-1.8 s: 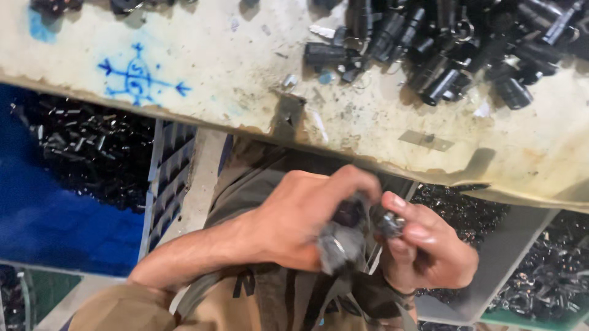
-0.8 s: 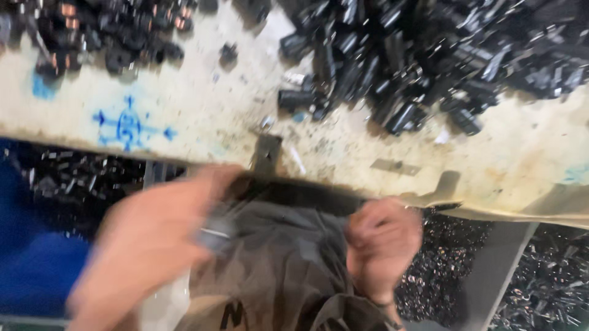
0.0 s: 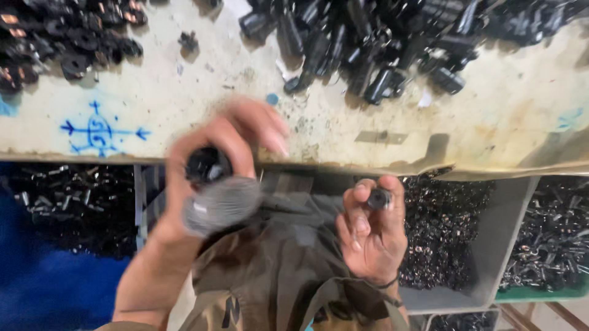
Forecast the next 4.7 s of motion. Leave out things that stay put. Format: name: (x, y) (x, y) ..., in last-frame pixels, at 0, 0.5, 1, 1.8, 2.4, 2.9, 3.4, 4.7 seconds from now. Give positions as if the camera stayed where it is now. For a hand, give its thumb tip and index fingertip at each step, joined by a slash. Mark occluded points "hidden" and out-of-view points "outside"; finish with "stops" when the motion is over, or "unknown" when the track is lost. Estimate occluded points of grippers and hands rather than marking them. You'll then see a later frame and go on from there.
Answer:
black cylindrical lock housing: (207, 166) (329, 225) hidden hidden hidden hidden hidden hidden
small round black switch insert: (378, 198) (349, 221) hidden hidden hidden hidden hidden hidden
handful of small black switch inserts: hidden hidden hidden hidden hidden (449, 254) (495, 240) hidden
left hand: (283, 182)/(270, 156) (323, 250)/(346, 183) (324, 264)/(349, 172) (174, 236)/(170, 148) (418, 89)/(471, 69) (405, 55)/(451, 37) outside (319, 265)/(372, 183)
right hand: (396, 209)/(391, 184) (361, 231)/(378, 219) (329, 233)/(339, 224) (429, 213)/(442, 199) (380, 222)/(395, 221) (470, 242)/(467, 237) (518, 246)/(524, 235) (340, 229)/(350, 223)

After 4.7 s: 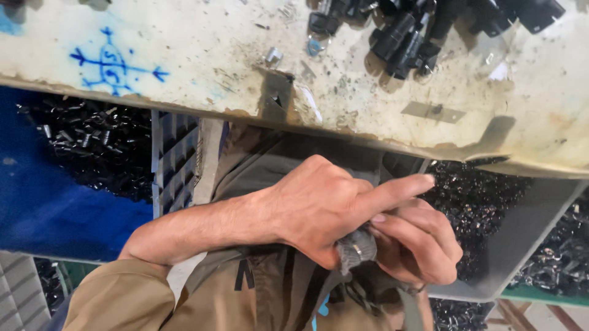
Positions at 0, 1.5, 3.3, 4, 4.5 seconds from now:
handful of small black switch inserts: hidden (400, 195) (423, 189) hidden hidden
left hand: (340, 243)/(420, 164) (320, 67)/(310, 22) unknown
right hand: (370, 210)/(385, 206) (419, 194)/(413, 167) (440, 192)/(431, 171) (387, 208)/(399, 208) (384, 226)/(391, 205)

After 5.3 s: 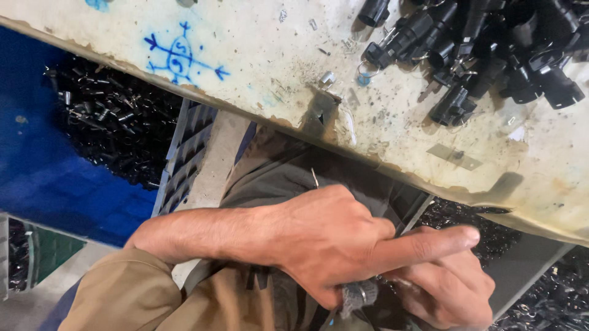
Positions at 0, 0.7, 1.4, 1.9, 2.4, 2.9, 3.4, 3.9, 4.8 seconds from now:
handful of small black switch inserts: hidden hidden hidden (416, 202) (422, 222) (422, 224) (422, 226) (421, 228) hidden
left hand: (335, 303)/(458, 223) (344, 275)/(453, 202) (358, 230)/(427, 199) unknown
right hand: (392, 263)/(402, 253) (386, 261)/(400, 237) (365, 234)/(372, 222) (437, 213)/(416, 192) (444, 238)/(436, 210) (381, 233)/(394, 227) (400, 215)/(413, 190) (438, 234)/(424, 192) (373, 194)/(374, 183)

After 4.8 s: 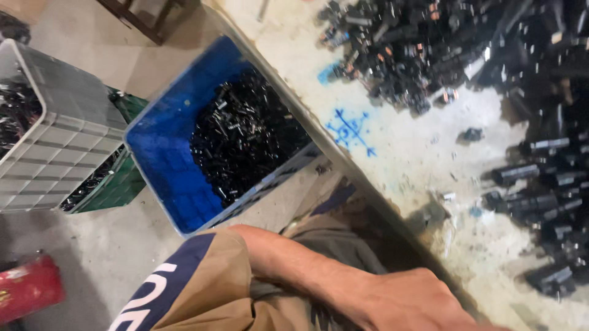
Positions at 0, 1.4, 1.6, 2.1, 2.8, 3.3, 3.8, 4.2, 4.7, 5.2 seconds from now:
black cylindrical lock housing: hidden hidden (540, 166) outside outside hidden hidden hidden hidden hidden
left hand: outside/(514, 329) (487, 170)/(527, 156) (522, 189)/(551, 162) outside outside/(488, 329) (354, 328)/(462, 298) (494, 223)/(516, 189) (471, 296)/(470, 272) (471, 257)/(487, 243) (454, 269)/(492, 254)
right hand: (444, 323)/(452, 313) outside outside outside outside outside/(422, 316) outside outside outside outside

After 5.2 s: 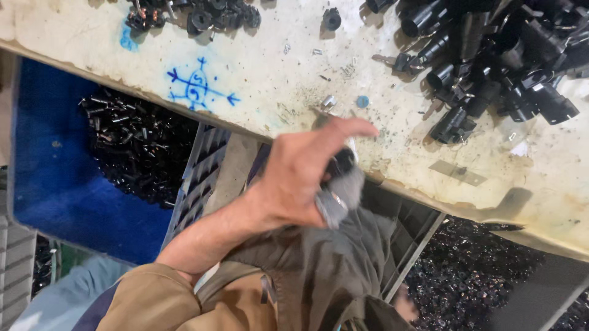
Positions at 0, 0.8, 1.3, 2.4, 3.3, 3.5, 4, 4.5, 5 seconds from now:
black cylindrical lock housing: (339, 164) (355, 183) (362, 187) (342, 200) (371, 232) (369, 244) hidden hidden hidden
handful of small black switch inserts: hidden hidden (515, 329) (408, 231) (420, 254) (410, 277) (419, 267) (427, 258) (420, 246)
black lock housing with key: (451, 124) (451, 124) (451, 124) (451, 124) (451, 124) (451, 124) (451, 124) (465, 134) (372, 227)
left hand: (357, 164)/(377, 131) (364, 199)/(381, 169) (371, 204)/(389, 173) (373, 208)/(378, 173) (377, 267)/(404, 195) (372, 280)/(417, 197) (288, 202)/(311, 151) (427, 132)/(462, 102) (392, 258)/(395, 225)
right hand: (401, 269)/(420, 284) (464, 272)/(461, 267) (538, 328)/(533, 328) (437, 231)/(419, 219) (434, 255)/(437, 244) (376, 243)/(390, 240) (422, 234)/(414, 213) (458, 248)/(437, 227) (437, 258)/(432, 239)

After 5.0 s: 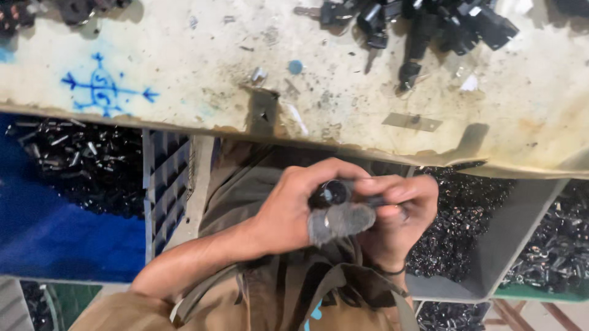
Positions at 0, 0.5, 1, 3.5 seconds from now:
handful of small black switch inserts: (382, 202) (363, 180) (370, 181) (404, 202)
black lock housing with key: (331, 194) (153, 43) (311, 194) hidden
left hand: (356, 220)/(356, 186) (118, 30)/(184, 6) (343, 216)/(331, 181) outside
right hand: (399, 210)/(394, 191) (388, 168)/(372, 149) (393, 184)/(378, 157) (432, 196)/(394, 179)

